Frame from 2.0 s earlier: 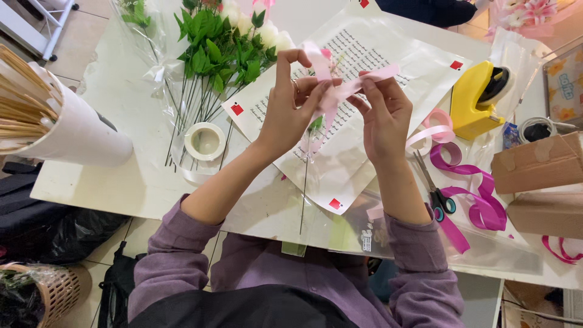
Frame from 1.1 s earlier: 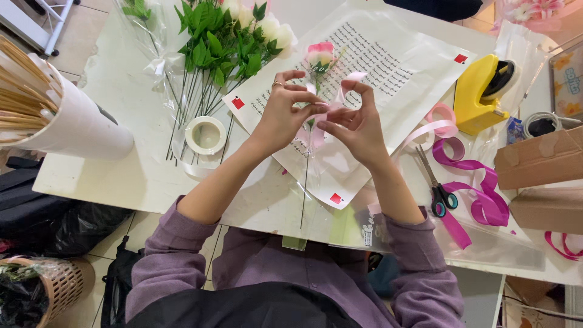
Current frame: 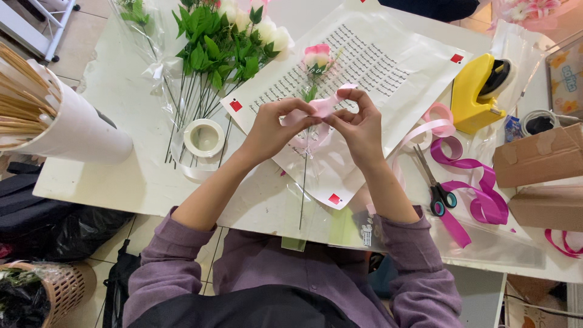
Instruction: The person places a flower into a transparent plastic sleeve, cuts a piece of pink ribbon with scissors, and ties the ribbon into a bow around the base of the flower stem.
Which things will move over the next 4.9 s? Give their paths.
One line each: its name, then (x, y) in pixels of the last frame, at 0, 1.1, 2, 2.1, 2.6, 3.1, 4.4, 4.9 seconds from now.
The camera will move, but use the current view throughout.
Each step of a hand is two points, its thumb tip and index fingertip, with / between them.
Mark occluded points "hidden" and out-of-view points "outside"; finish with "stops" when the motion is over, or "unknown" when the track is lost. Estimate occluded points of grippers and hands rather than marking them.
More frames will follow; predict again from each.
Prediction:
pink rose in clear plastic sleeve: (308, 137) (304, 141) (305, 148) (303, 150) (304, 160) (299, 163) (319, 173) (339, 167)
cut piece of light pink ribbon: (319, 110) (302, 147) (309, 155) (309, 161) (296, 174) (289, 170) (315, 180) (334, 175)
left hand: (317, 121)/(316, 113) (215, 138)/(209, 139) (295, 167)/(304, 157) (294, 165)/(308, 160) (287, 174)/(288, 174) (278, 161)/(277, 163) (303, 169)/(310, 174) (333, 175)/(334, 166)
right hand: (322, 116)/(340, 94) (383, 147)/(390, 143) (315, 153)/(317, 159) (314, 157)/(317, 163) (318, 179)/(318, 182) (313, 192)/(316, 197) (325, 191)/(326, 181) (329, 183)/(346, 167)

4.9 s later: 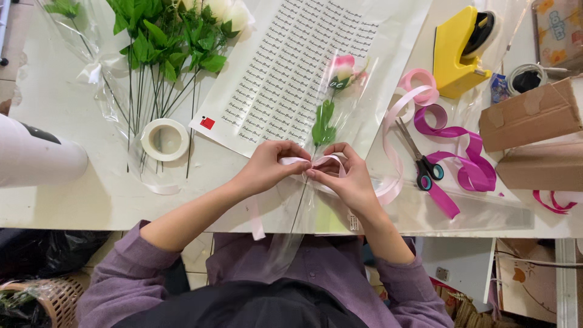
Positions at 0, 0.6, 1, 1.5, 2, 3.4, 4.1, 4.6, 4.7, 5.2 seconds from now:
pink rose in clear plastic sleeve: (313, 157) (313, 131) (304, 136) (297, 134) (299, 142) (287, 159) (299, 167) (312, 171) stops
cut piece of light pink ribbon: (311, 165) (313, 143) (306, 144) (298, 148) (295, 149) (282, 168) (298, 176) (310, 180) stops
left hand: (309, 166)/(309, 155) (307, 145)/(304, 141) (305, 144)/(301, 135) (291, 143)/(289, 142) (288, 142)/(284, 142) (277, 158)/(275, 160) (280, 173)/(284, 173) (291, 170)/(292, 164) (296, 180)/(294, 171) (294, 188)/(294, 175)
right hand: (306, 174)/(323, 154) (317, 154)/(323, 129) (310, 155)/(309, 135) (310, 150)/(312, 150) (312, 156)/(315, 158) (357, 163)/(357, 153) (318, 180)/(317, 182) (328, 187)/(327, 192) (329, 187)/(327, 192) (335, 188)/(332, 190)

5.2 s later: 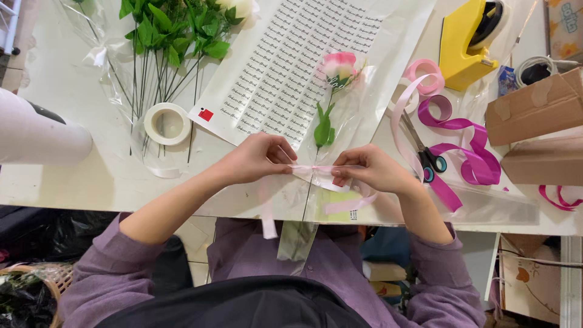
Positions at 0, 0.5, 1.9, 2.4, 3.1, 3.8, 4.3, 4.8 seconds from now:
cut piece of light pink ribbon: (312, 169) (322, 159) (322, 165) (322, 161) (323, 164) (321, 163) (323, 162) (320, 155)
left hand: (293, 174)/(295, 162) (307, 155)/(300, 154) (290, 158)/(293, 148) (280, 154)/(283, 163) (295, 168)/(297, 159) (312, 167)/(308, 167) (317, 145)/(314, 153) (317, 142)/(317, 146)
right hand: (335, 175)/(332, 177) (344, 163)/(349, 169) (341, 164)/(344, 158) (362, 164)/(360, 186) (360, 165)/(352, 161) (354, 168)/(355, 178) (352, 150)/(341, 150) (339, 152)/(332, 147)

